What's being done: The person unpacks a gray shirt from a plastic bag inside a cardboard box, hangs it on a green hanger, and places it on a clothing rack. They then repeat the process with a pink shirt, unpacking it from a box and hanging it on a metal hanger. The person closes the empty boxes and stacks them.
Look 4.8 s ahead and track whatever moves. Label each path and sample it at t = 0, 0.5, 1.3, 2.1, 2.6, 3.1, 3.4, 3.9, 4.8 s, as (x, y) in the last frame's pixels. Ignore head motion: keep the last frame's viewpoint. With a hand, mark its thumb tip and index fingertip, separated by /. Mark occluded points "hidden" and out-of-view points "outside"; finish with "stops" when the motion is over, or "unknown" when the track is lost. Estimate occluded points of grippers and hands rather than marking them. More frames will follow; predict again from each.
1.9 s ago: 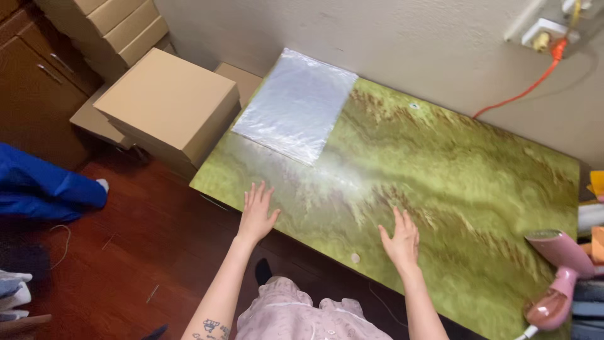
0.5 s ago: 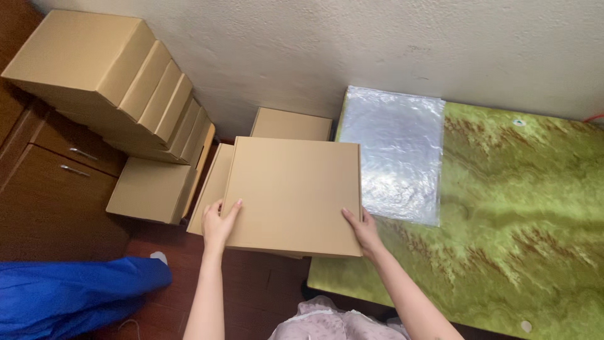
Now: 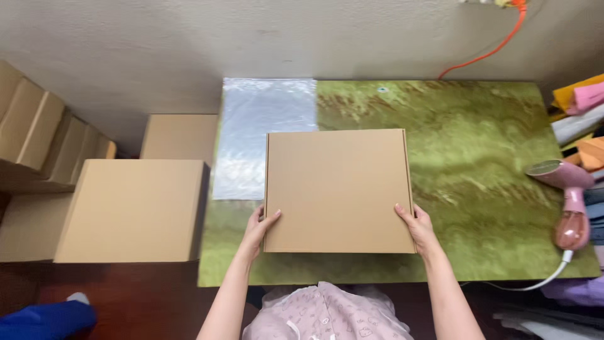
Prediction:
brown cardboard mailer box: (338, 192) (418, 206) (413, 203) (408, 200) (423, 207) (369, 211) (364, 214) stops
clear plastic zip bag: hidden hidden hidden hidden (453, 225) (453, 225) (453, 225) (436, 211) (449, 208)
left hand: (285, 214)/(271, 206) (365, 230)/(349, 219) (355, 247)/(344, 252) (379, 273)/(385, 258) (364, 182)/(371, 180) (222, 262)/(206, 252) (297, 228)/(284, 215) (373, 179)/(377, 168) (390, 212)/(399, 193)
right hand: (395, 207)/(398, 205) (462, 218)/(463, 214) (474, 240)/(471, 240) (522, 258)/(508, 259) (461, 261)/(470, 243) (465, 250)/(469, 236) (429, 241)/(429, 226) (434, 228)/(451, 208) (459, 192)/(464, 182)

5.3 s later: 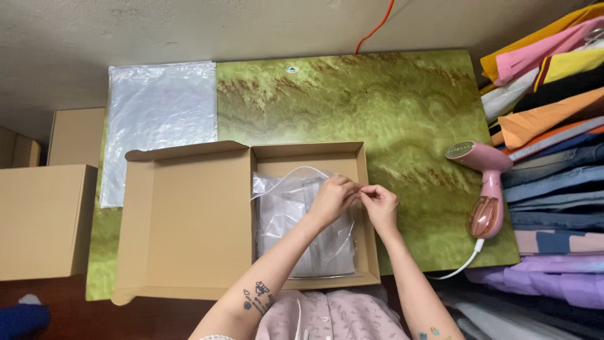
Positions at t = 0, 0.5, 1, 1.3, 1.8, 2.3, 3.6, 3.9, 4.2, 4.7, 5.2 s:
clear plastic zip bag: (306, 223) (316, 225) (317, 230) (320, 224) (317, 225) (314, 226) (379, 194) (366, 193) (346, 190) stops
light gray collared shirt: (306, 229) (306, 229) (306, 229) (306, 229) (306, 229) (312, 234) (196, 195) (166, 182) (204, 200) (223, 310) outside
left hand: (358, 198)/(359, 193) (330, 195)/(326, 193) (277, 199)/(278, 184) (327, 195)/(340, 169) (341, 228)/(338, 221) (318, 212)/(317, 194) (128, 215)/(133, 189) (153, 227)/(162, 226) (191, 253)/(187, 252) outside outside
right hand: (362, 196)/(363, 191) (369, 197)/(370, 196) (383, 187)/(385, 183) (385, 195)/(386, 191) (376, 196)/(379, 193) (338, 243)/(355, 219) (445, 191)/(451, 188) (422, 188)/(451, 175) (317, 214)/(272, 236) (240, 264)/(216, 271) outside

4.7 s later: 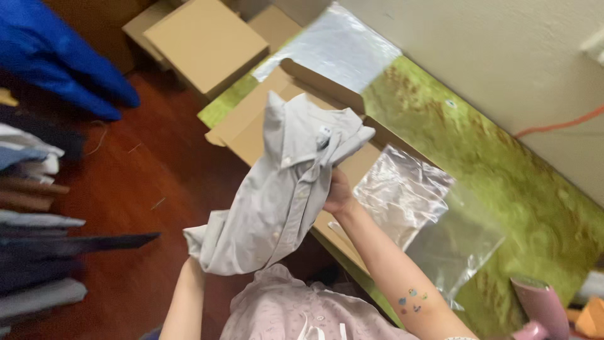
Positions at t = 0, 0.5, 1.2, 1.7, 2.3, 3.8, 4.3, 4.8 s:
light gray collared shirt: (281, 184) (157, 267) (40, 317) (38, 333) outside (51, 307) (70, 300) (23, 314)
green plastic hanger: hidden outside outside outside outside (141, 271) (136, 245) (128, 244)
left hand: (221, 221)/(235, 208) (123, 258)/(116, 241) (13, 323)/(3, 324) (23, 323)/(21, 324) outside (29, 324)/outside (44, 316)/(51, 304) outside/(5, 315)
right hand: (323, 167)/(306, 157) (190, 263)/(179, 254) (63, 279)/(51, 278) outside outside (53, 267)/(56, 280) (63, 246)/(43, 247) (43, 256)/(35, 262)

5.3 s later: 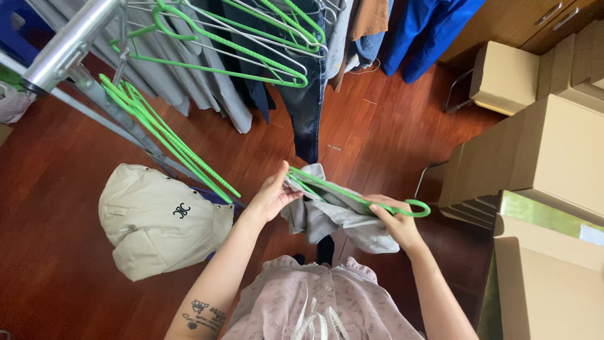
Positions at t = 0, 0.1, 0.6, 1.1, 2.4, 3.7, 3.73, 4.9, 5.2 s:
light gray collared shirt: (335, 212) (339, 214) (352, 221) (359, 230) (363, 214) (340, 208) (339, 208) (358, 205) (357, 204)
green plastic hanger: (351, 195) (351, 190) (351, 189) (448, 159) (411, 227) (386, 228) (384, 228) (345, 184) (365, 205)
left hand: (288, 164)/(298, 176) (290, 167)/(298, 176) (329, 222)/(340, 210) (351, 227)/(343, 225) (309, 184)/(320, 163) (367, 194)/(376, 191) (367, 198)/(374, 194) (342, 174)/(342, 179) (368, 197)/(369, 201)
right hand: (371, 208)/(363, 204) (371, 202)/(364, 200) (374, 200)/(364, 196) (479, 181)/(471, 161) (381, 213)/(394, 216) (372, 218)/(376, 222) (369, 218)/(374, 225) (368, 243)/(377, 237) (354, 216)/(366, 196)

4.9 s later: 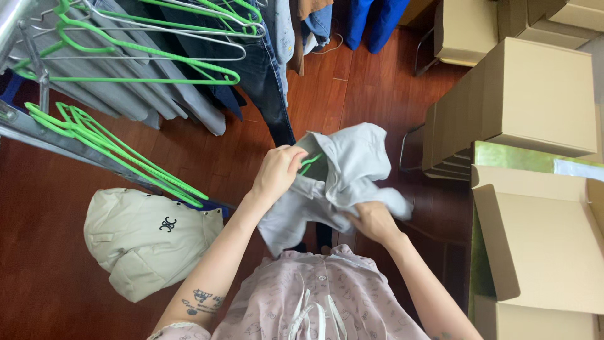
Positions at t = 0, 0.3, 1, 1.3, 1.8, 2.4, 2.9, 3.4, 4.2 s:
light gray collared shirt: (330, 184) (326, 183) (320, 196) (330, 201) (333, 188) (337, 182) (350, 157) (371, 110) outside
green plastic hanger: (311, 166) (333, 183) (327, 181) (341, 188) (363, 173) (332, 154) (340, 125) (357, 51) outside
left hand: (305, 157)/(307, 162) (333, 175)/(336, 178) (306, 181)/(309, 177) (282, 198)/(284, 163) (267, 171)/(272, 156) (304, 161)/(309, 152) (316, 130)/(321, 120) (314, 72)/(312, 55) (281, 29)/(269, 14)
right hand: (349, 219)/(356, 212) (326, 195)/(333, 174) (324, 186)/(327, 185) (339, 186)/(341, 184) (361, 175)/(361, 174) (381, 176)/(378, 169) (397, 148)/(392, 149) (392, 91)/(403, 103) outside

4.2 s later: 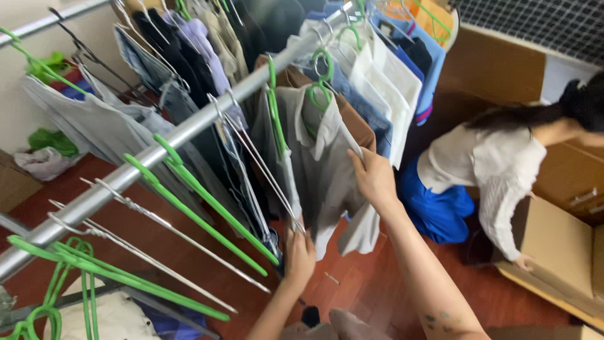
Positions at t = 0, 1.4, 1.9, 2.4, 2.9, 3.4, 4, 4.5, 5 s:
left hand: (309, 236)/(303, 218) outside outside outside outside outside outside outside unknown
right hand: (351, 155)/(355, 165) outside outside unknown

